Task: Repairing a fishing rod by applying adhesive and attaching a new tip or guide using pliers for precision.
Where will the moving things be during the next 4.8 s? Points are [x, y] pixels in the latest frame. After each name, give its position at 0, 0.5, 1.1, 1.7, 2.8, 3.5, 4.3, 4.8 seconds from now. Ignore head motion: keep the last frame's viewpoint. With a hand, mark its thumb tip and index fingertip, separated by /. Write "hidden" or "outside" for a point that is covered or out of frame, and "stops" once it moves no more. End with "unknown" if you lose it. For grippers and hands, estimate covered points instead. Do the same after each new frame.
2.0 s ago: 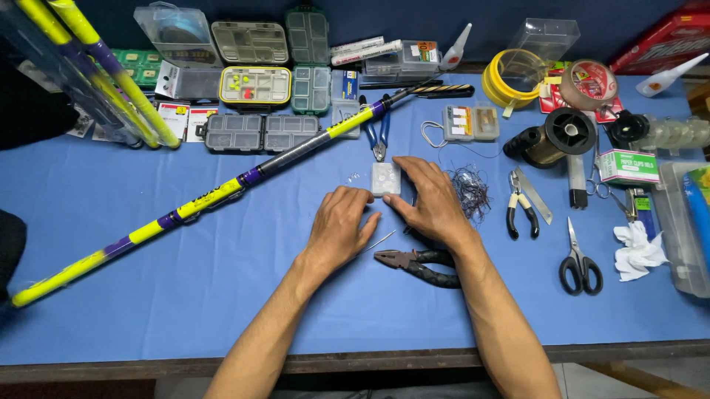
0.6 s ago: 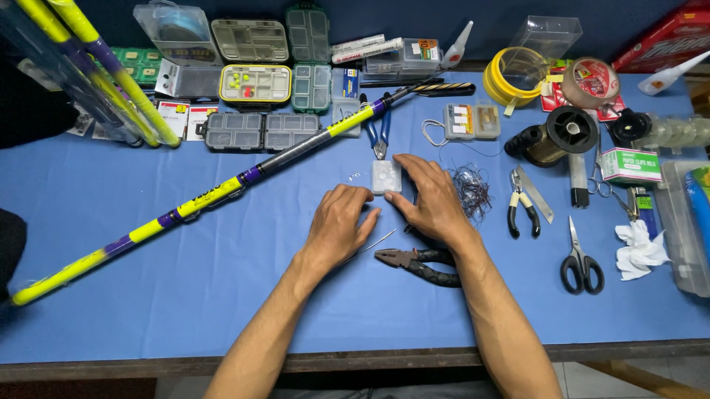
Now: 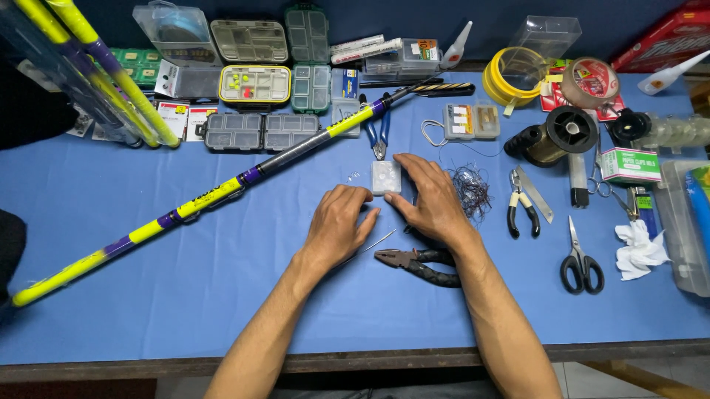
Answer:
white super glue bottle: [454, 53] [454, 53] [454, 53] [454, 53] [461, 41] [390, 199] [375, 221] [373, 219]
small white glue cap: [467, 29] [467, 29] [467, 29] [467, 29] outside [412, 175] [366, 208] [363, 203]
left hand: [376, 212]/[371, 201] [363, 191]/[355, 194] [323, 167]/[322, 185] [317, 164]/[316, 180] [320, 166]/[315, 187] [392, 220]/[381, 203] [376, 214]/[384, 195] [372, 204]/[375, 196]
right hand: [390, 198]/[394, 156] [386, 190]/[400, 154] [433, 158]/[429, 157] [457, 138]/[455, 156] outside/[495, 29] [404, 172]/[397, 182] [366, 229]/[369, 228] [364, 222]/[364, 203]

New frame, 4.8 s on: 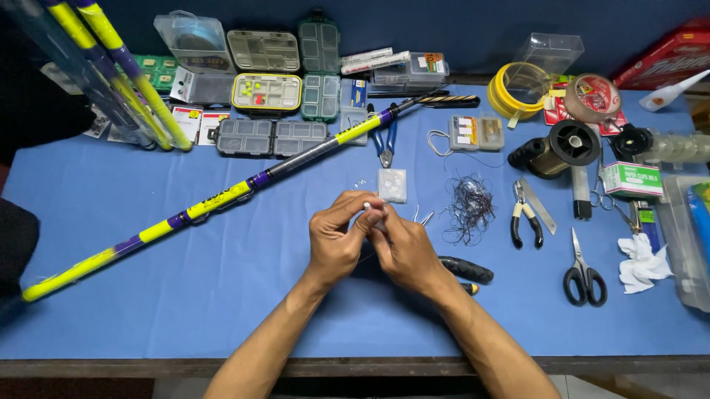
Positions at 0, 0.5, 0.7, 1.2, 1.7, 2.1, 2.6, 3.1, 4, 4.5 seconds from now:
white super glue bottle: [377, 224] [425, 192] [432, 190] [431, 198] [428, 200] [427, 199] [427, 200] [427, 200] [426, 199] [437, 193]
small white glue cap: [368, 207] [314, 171] [315, 171] [318, 172] stops
left hand: [377, 209]/[379, 201] [321, 172]/[325, 160] [322, 172]/[326, 161] [325, 173]/[329, 162] stops
right hand: [368, 227]/[368, 208] [418, 200]/[414, 186] [425, 199]/[424, 185] [423, 203]/[420, 191] [418, 204]/[418, 195] [415, 202]/[416, 194] [416, 202]/[416, 192] [416, 202]/[415, 193] [415, 201]/[414, 194] [426, 196]/[422, 190]

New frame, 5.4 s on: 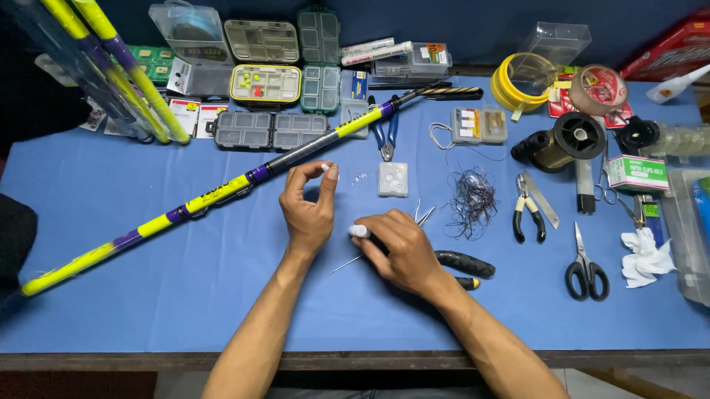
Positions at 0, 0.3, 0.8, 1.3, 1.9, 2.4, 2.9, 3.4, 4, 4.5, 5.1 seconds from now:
white super glue bottle: [361, 232] [385, 214] [433, 186] stops
small white glue cap: [326, 167] [337, 177] [358, 196] stops
left hand: [333, 169]/[329, 169] [343, 174]/[347, 181] [368, 190]/[364, 196] stops
right hand: [356, 240]/[353, 229] [379, 222]/[387, 215] [433, 183]/[426, 189] [426, 184]/[423, 192] stops

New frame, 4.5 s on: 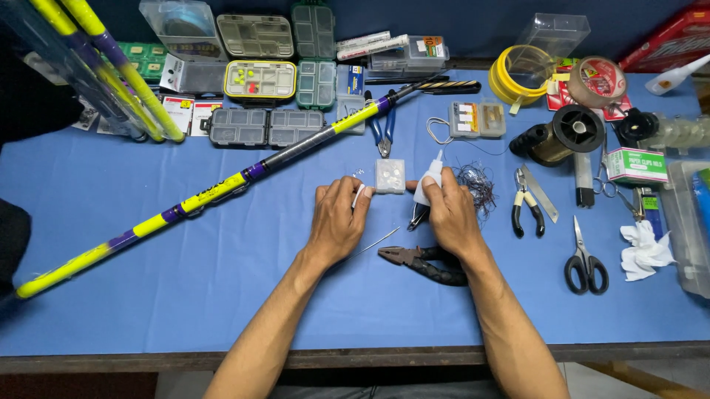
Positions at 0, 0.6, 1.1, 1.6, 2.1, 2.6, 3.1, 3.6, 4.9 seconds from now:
white super glue bottle: [428, 183] [428, 183] [428, 183] [429, 183] [428, 184] [431, 183] [359, 232] [346, 241] [379, 216]
small white glue cap: [357, 195] [357, 195] [358, 196] [358, 196] [358, 196] [355, 194] [311, 160] [322, 167] [360, 192]
left hand: [370, 190]/[363, 195] [369, 190]/[364, 195] [369, 191]/[364, 195] [370, 190]/[363, 195] [370, 190]/[363, 194] [368, 188]/[360, 192] [314, 161]/[317, 164] [315, 158]/[321, 156] [366, 194]/[372, 193]
right hand: [423, 180]/[421, 187] [425, 180]/[421, 188] [422, 179]/[420, 188] [423, 180]/[419, 189] [422, 180]/[419, 187] [428, 179]/[424, 186] [353, 242]/[357, 224] [345, 248]/[339, 235] [378, 225]/[375, 217]

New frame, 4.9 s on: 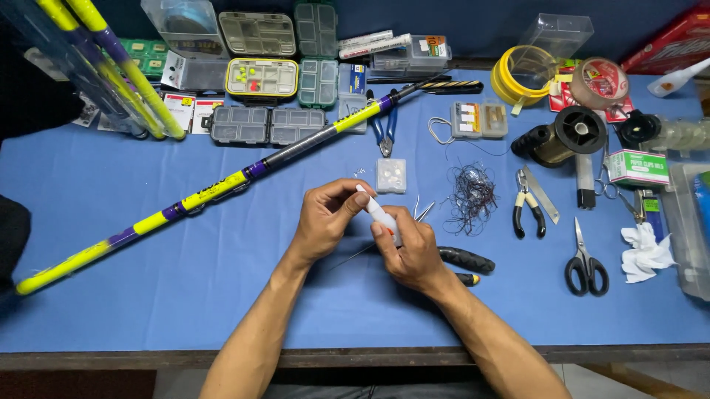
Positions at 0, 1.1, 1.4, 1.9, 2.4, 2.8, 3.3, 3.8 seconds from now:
white super glue bottle: [380, 216] [381, 209] [400, 192] [472, 47] [462, 40] [457, 50] stops
small white glue cap: [362, 192] [366, 184] [395, 171] [494, 26] [481, 14] [471, 22] stops
left hand: [367, 194]/[374, 193] [373, 191]/[378, 191] [320, 165]/[334, 176] [323, 164]/[331, 187] [326, 165]/[332, 189] [324, 165]/[330, 189] [304, 158]/[291, 151] [280, 173]/[270, 156]
right hand: [379, 225]/[376, 218] [375, 216]/[375, 213] [393, 189]/[398, 183] [475, 41]/[484, 34] [473, 27]/[478, 21] [465, 28]/[477, 23] [484, 63]/[489, 63] [523, 247]/[518, 245]

